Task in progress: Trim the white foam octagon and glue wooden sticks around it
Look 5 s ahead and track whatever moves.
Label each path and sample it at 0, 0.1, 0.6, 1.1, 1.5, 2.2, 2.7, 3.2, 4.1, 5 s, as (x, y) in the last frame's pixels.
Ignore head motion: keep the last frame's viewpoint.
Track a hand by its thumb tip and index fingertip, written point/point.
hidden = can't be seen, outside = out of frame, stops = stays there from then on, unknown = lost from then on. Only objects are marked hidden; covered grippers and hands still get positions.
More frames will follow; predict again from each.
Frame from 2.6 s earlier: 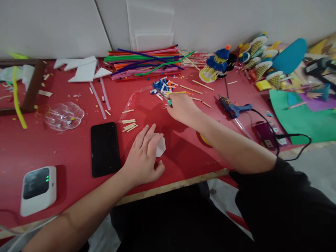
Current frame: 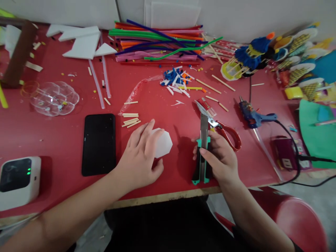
white foam octagon: (160, 143) (160, 143) (160, 146) (160, 145) (161, 146) (161, 145) (161, 146) (161, 146) (160, 143) (159, 129)
green and black utility knife: (203, 150) (201, 155) (188, 154) (187, 153) (187, 154) (186, 156) (191, 162) (205, 157) (186, 118) (194, 131)
left hand: (157, 156)/(162, 132) (159, 157)/(164, 135) (167, 159)/(171, 146) (166, 156)/(171, 143) (165, 156)/(171, 145) (161, 158)/(170, 144) (166, 156)/(171, 142) (165, 158)/(172, 142) (162, 154)/(160, 133) (166, 145)/(145, 122)
right hand: (200, 149)/(202, 133) (196, 149)/(198, 138) (186, 154)/(176, 142) (185, 155)/(174, 144) (186, 155)/(172, 143) (184, 154)/(171, 142) (190, 161)/(175, 149) (201, 158)/(191, 146) (177, 121)/(184, 122) (176, 131)/(182, 127)

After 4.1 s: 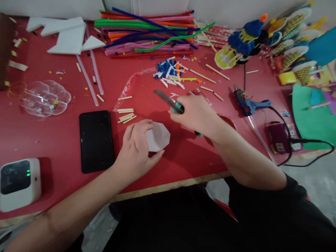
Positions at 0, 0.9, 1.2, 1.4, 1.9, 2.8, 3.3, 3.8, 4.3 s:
white foam octagon: (157, 137) (154, 122) (157, 123) (166, 134) (156, 122) (161, 120) (164, 125) (155, 117) (163, 117)
green and black utility knife: (181, 110) (188, 122) (192, 118) (193, 115) (189, 121) (194, 115) (195, 115) (190, 121) (196, 115)
left hand: (160, 147)/(156, 126) (162, 138)/(140, 116) (153, 132)/(142, 117) (159, 138)/(151, 117) (155, 132)/(143, 107) (152, 129)/(146, 112) (157, 134)/(149, 111) (155, 131)/(138, 104) (160, 138)/(144, 111)
right hand: (173, 114)/(179, 114) (171, 123)/(177, 119) (174, 120)/(182, 114) (175, 117)/(183, 112) (173, 125)/(180, 119) (178, 116)/(188, 113) (180, 115)/(188, 112) (174, 124)/(181, 118) (179, 117)/(186, 111)

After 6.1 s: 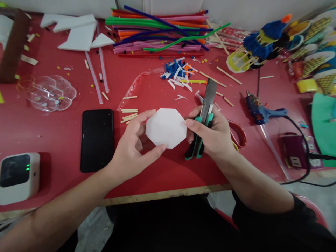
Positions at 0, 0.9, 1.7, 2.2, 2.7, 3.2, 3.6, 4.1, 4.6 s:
white foam octagon: (166, 128) (171, 121) (161, 118) (161, 132) (150, 124) (153, 126) (159, 129) (159, 136) (164, 142)
green and black utility knife: (203, 120) (201, 125) (199, 128) (197, 130) (197, 130) (196, 130) (192, 134) stops
left hand: (167, 149)/(157, 115) (146, 126)/(146, 115) (158, 133)/(147, 118) (166, 148)/(155, 110) (145, 124)/(134, 111) (148, 127)/(138, 115) (154, 133)/(148, 112) (155, 134)/(154, 119) (168, 155)/(171, 137)
right hand: (183, 122)/(191, 119) (185, 123)/(189, 122) (185, 125)/(185, 123) (180, 129)/(183, 130) (187, 123)/(183, 124) (185, 123)/(182, 123) (176, 132)/(179, 134) (183, 131)/(180, 120) (190, 136)/(179, 125)

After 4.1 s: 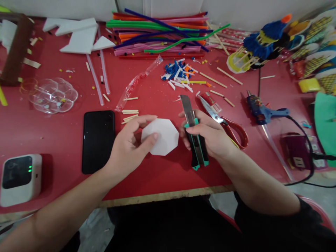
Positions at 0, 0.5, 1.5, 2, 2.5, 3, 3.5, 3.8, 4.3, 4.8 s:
white foam octagon: (160, 137) (165, 142) (162, 139) (162, 139) (163, 139) (162, 139) (163, 140) (162, 139) (161, 140) (161, 143)
green and black utility knife: (194, 133) (192, 135) (187, 150) (185, 149) (185, 149) (186, 151) (186, 150) (190, 155) (203, 166) (181, 134)
left hand: (156, 135)/(155, 119) (170, 156)/(172, 137) (163, 153)/(172, 143) (166, 152)/(174, 144) (164, 153)/(174, 143) (166, 152)/(174, 144) (167, 151)/(173, 143) (167, 150)/(174, 143) (168, 153)/(173, 142) (167, 156)/(170, 143)
right hand: (184, 131)/(181, 120) (191, 136)/(180, 125) (186, 148)/(174, 134) (185, 150)/(174, 135) (186, 150)/(174, 135) (185, 149)/(173, 134) (185, 149)/(172, 135) (188, 154)/(175, 139) (197, 162)/(182, 145) (179, 134)/(177, 134)

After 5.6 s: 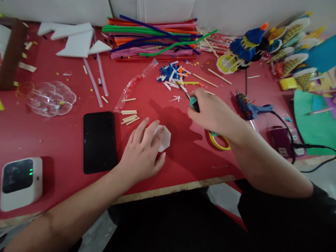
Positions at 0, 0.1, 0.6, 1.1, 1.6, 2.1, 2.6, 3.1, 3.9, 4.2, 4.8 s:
white foam octagon: (159, 139) (156, 136) (163, 138) (163, 138) (159, 124) (165, 118) (167, 120) (162, 130) (159, 138) stops
green and black utility knife: (195, 104) (195, 115) (195, 137) (193, 131) (185, 125) (185, 125) (185, 125) (185, 125) (191, 144) (186, 150) (186, 150)
left hand: (161, 150)/(163, 130) (159, 147)/(161, 128) (168, 152)/(168, 134) (171, 155)/(158, 124) (162, 141)/(155, 117) (152, 129)/(146, 117) (161, 139)/(153, 107) (158, 135)/(152, 113) (162, 153)/(171, 143) stops
right hand: (191, 110)/(189, 102) (192, 122)/(188, 111) (194, 140)/(180, 127) (191, 133)/(179, 118) (175, 122)/(172, 127) (171, 139)/(172, 112) (177, 135)/(176, 104) (180, 141)/(172, 120) (185, 146)/(176, 130) (182, 149)/(170, 131) (182, 148)/(169, 134)

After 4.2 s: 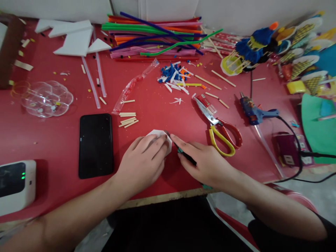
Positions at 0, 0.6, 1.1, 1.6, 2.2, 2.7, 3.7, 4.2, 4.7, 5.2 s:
white foam octagon: (159, 143) (159, 142) (158, 143) (158, 143) (158, 143) (158, 143) (157, 145) (150, 130) (159, 128) (169, 135)
green and black utility knife: (186, 156) (186, 155) (186, 156) (186, 155) (187, 155) (194, 162) (199, 158) stops
left hand: (163, 156)/(170, 145) (162, 157)/(171, 146) (162, 156)/(170, 145) (162, 156)/(170, 144) (160, 155)/(169, 144) (161, 155)/(169, 143) (162, 155)/(155, 134) (160, 145)/(139, 121) (165, 152)/(144, 124) (160, 142)/(156, 115)
right hand: (182, 154)/(170, 135) (182, 153)/(169, 138) (181, 154)/(168, 138) (181, 152)/(168, 136) (182, 154)/(167, 138) (189, 161)/(173, 144) (174, 135)/(173, 137) (175, 106)/(174, 111) (168, 131)/(172, 134) (178, 123)/(178, 117)

